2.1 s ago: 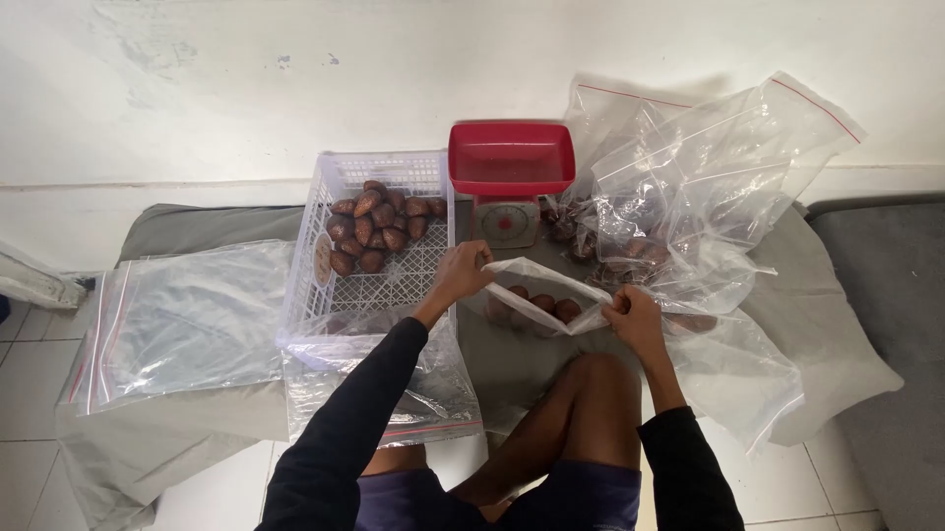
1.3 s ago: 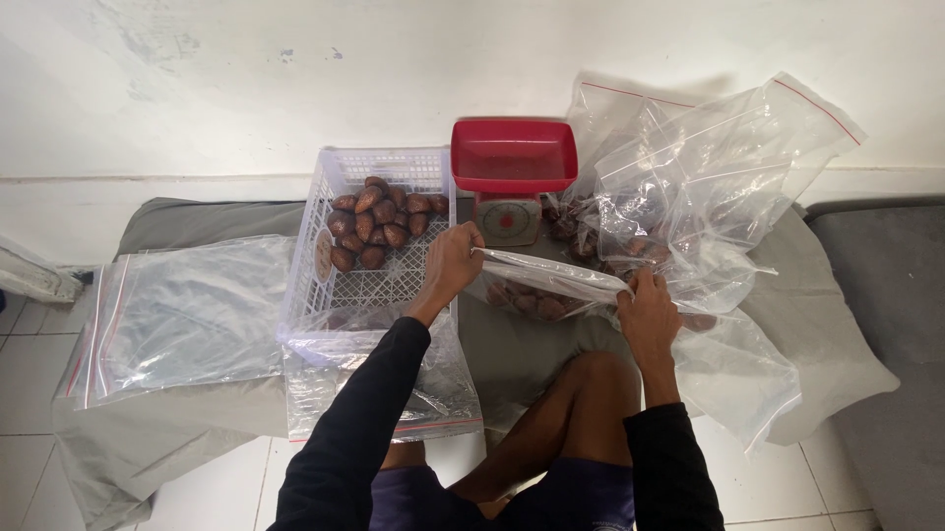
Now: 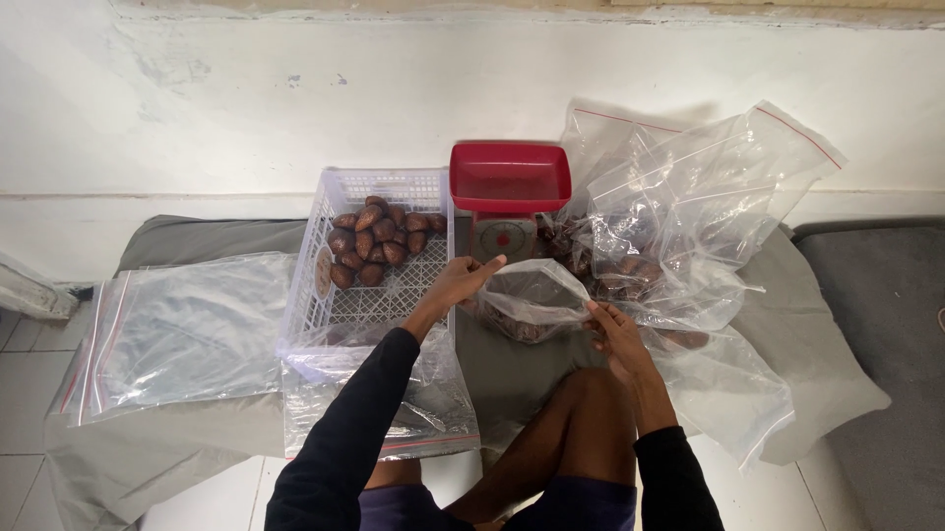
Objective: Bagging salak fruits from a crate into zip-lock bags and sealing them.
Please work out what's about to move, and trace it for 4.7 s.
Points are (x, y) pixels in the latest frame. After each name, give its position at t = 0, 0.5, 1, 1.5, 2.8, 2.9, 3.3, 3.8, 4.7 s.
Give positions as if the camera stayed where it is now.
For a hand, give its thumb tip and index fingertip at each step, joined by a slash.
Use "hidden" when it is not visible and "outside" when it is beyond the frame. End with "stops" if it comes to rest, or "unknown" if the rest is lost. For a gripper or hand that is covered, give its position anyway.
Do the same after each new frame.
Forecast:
left hand: (500, 262)/(488, 279) (506, 301)/(502, 285) (495, 286)/(483, 279) (477, 280)/(470, 274) (472, 269)/(479, 259) (474, 266)/(480, 258) (466, 268)/(471, 261) (459, 283)/(457, 278) (481, 282)/(475, 275)
right hand: (591, 304)/(588, 309) (592, 303)/(590, 304) (589, 308)/(599, 313) (608, 315)/(618, 316) (619, 312)/(627, 310) (623, 312)/(628, 309) (620, 314)/(618, 302) (602, 310)/(609, 315) (604, 297)/(609, 306)

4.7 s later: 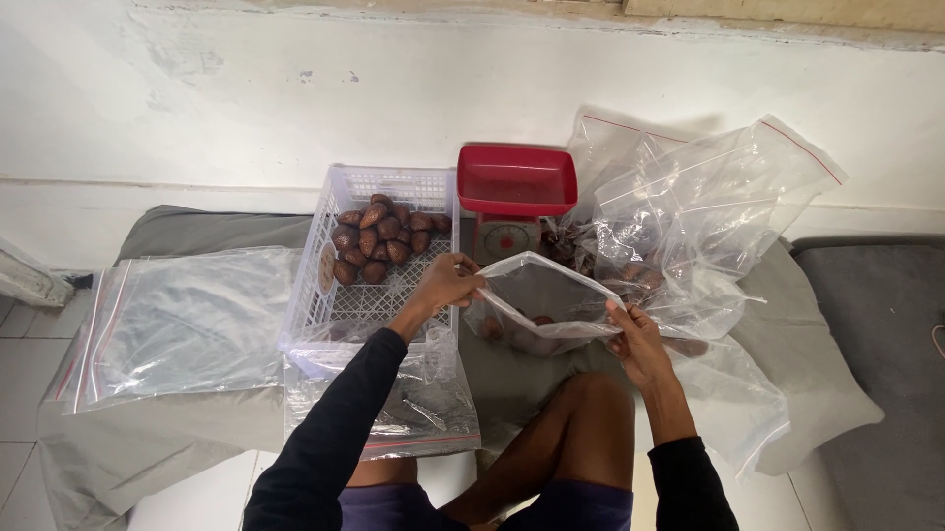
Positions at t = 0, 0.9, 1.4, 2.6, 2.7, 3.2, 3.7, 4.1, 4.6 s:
clear zip-lock bag of salak fruits: (542, 310) (541, 308) (542, 314) (535, 313) (534, 312) (540, 311) (537, 300) stops
left hand: (486, 283)/(480, 277) (489, 280)/(482, 282) (498, 298)/(495, 300) (468, 273)/(460, 271) (465, 274)/(458, 275) (480, 253)/(483, 270) (479, 255)/(473, 258) (470, 239)/(472, 241) (472, 269)/(467, 269)
right hand: (607, 303)/(613, 312) (616, 309)/(606, 300) (607, 312)/(609, 311) (631, 314)/(632, 308) (627, 314)/(627, 311) (622, 295)/(623, 308) (632, 286)/(629, 293) (628, 269)/(627, 267) (615, 281)/(614, 285)

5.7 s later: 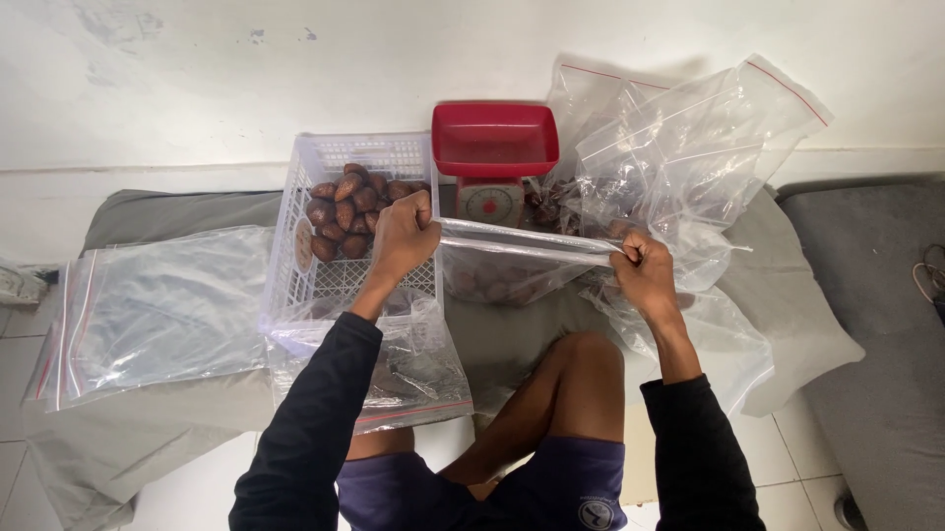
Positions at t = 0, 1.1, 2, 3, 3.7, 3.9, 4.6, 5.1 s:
left hand: (430, 227)/(422, 228) (432, 226)/(434, 228) (448, 240)/(438, 233) (437, 220)/(440, 229) (438, 237)/(443, 233) (436, 240)/(443, 238) (446, 236)/(433, 233) (434, 225)/(423, 220)
right hand: (618, 257)/(626, 261) (615, 254)/(607, 259) (606, 266)/(618, 266) (616, 255)/(619, 253) (640, 244)/(621, 245) (638, 239)/(631, 251) (610, 258)/(620, 256) (625, 253)/(635, 255)

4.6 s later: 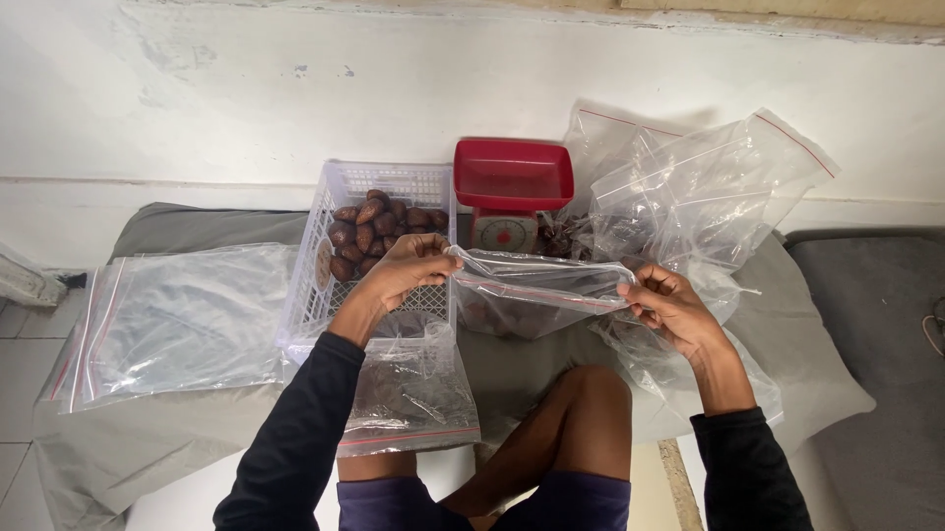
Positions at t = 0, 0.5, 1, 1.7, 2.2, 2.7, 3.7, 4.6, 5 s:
left hand: (464, 263)/(452, 260) (452, 252)/(442, 247) (451, 247)/(454, 236) (454, 242)/(460, 239) (454, 246)/(475, 233) (478, 291)/(478, 239) (490, 263)/(498, 261) (482, 261)/(490, 258) (480, 258)/(484, 253)
right hand: (621, 293)/(630, 292) (635, 289)/(645, 292) (644, 284)/(646, 273) (665, 292)/(641, 302) (667, 293)/(658, 289) (670, 277)/(656, 267) (524, 271)/(520, 271) (496, 269)/(496, 269) (491, 260)/(491, 256)

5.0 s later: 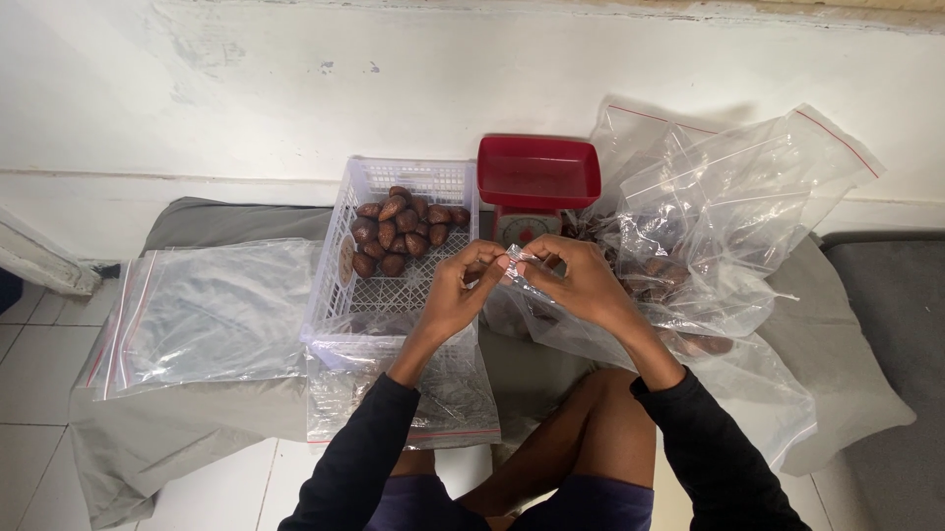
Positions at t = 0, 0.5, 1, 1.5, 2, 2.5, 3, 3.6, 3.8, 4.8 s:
right hand: (518, 263)/(517, 259) (514, 268)/(517, 266) (521, 266)/(516, 268) (536, 262)/(529, 262) (532, 267)/(533, 265) (545, 268)/(548, 274) (531, 264)/(534, 265) (528, 268)/(529, 262) (520, 264)/(522, 260) (533, 266)/(531, 269)

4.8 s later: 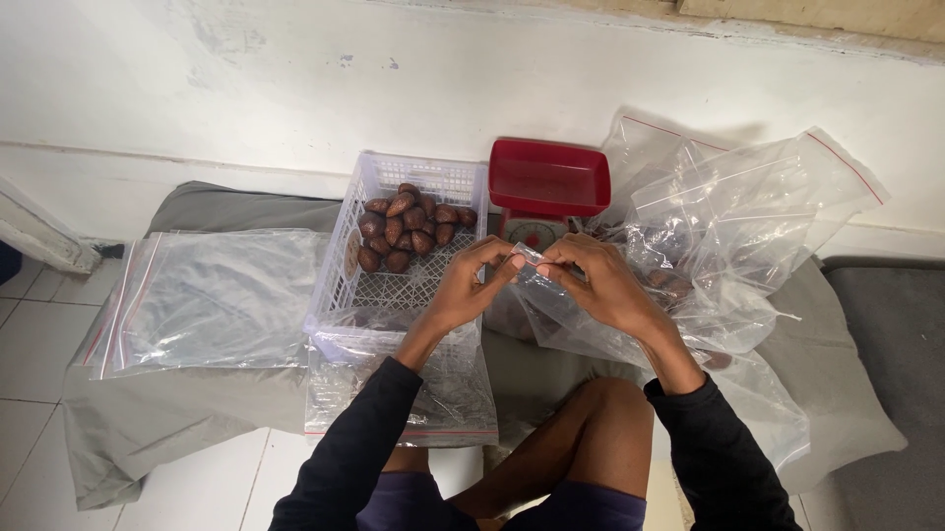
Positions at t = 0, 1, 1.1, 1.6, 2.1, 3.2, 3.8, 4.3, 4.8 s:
left hand: (519, 257)/(526, 257) (520, 257)/(522, 256) (521, 257)/(523, 256) (512, 254)/(520, 256) (520, 252)/(527, 255) (502, 242)/(513, 245) (531, 264)/(536, 255) (511, 266)/(520, 264) (503, 265)/(510, 263)
right hand: (543, 268)/(541, 270) (531, 262)/(530, 260) (533, 260)/(530, 256) (528, 263)/(527, 259) (535, 264)/(540, 261) (579, 281)/(584, 284) (546, 264)/(543, 267) (567, 289)/(572, 294) (603, 304)/(608, 309)

